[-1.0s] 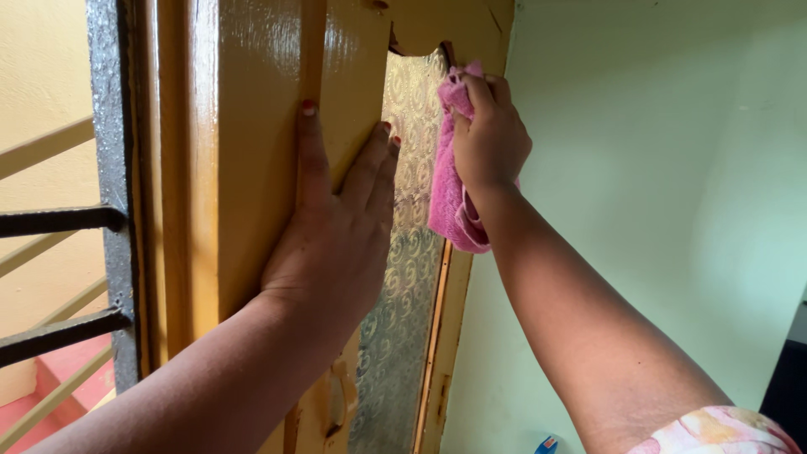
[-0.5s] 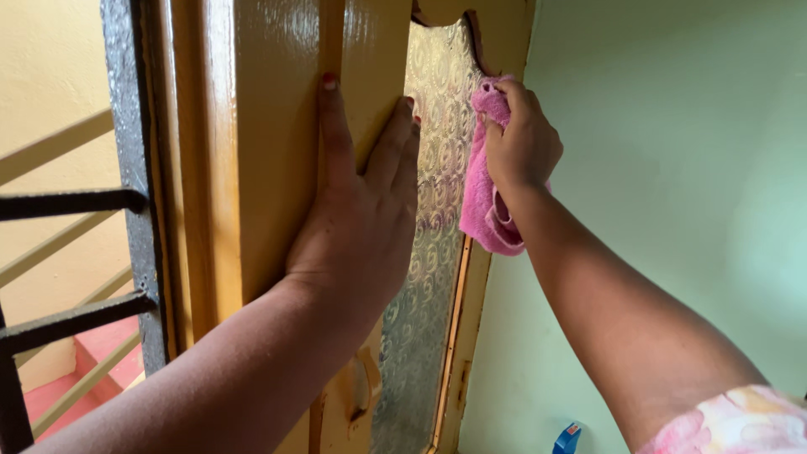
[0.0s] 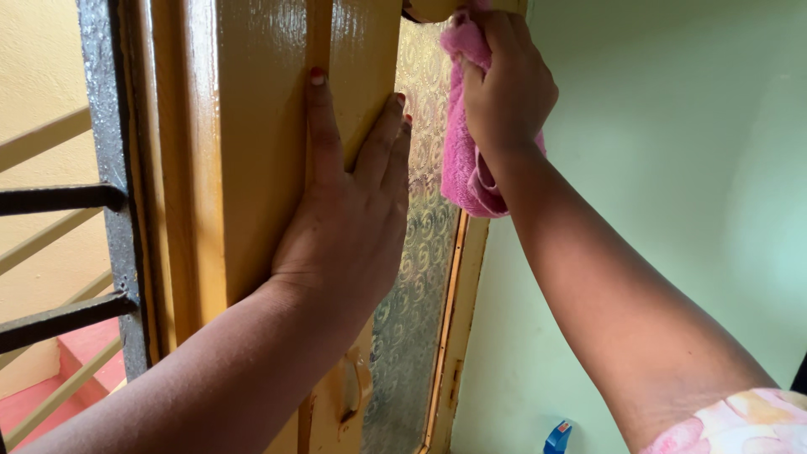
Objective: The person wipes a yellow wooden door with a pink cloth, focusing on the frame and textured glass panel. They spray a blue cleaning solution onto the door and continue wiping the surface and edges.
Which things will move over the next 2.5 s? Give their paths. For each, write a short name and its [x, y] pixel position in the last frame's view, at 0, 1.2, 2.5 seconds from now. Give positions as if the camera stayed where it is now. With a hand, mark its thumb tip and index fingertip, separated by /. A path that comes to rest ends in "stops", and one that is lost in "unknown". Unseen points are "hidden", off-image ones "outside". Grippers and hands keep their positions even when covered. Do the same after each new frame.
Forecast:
pink cloth: [464, 132] [487, 167] [508, 164]
left hand: [377, 235]/[395, 156] [362, 250]/[380, 167] [384, 251]/[403, 163]
right hand: [463, 48]/[479, 13] [484, 112]/[488, 81] [497, 105]/[509, 72]

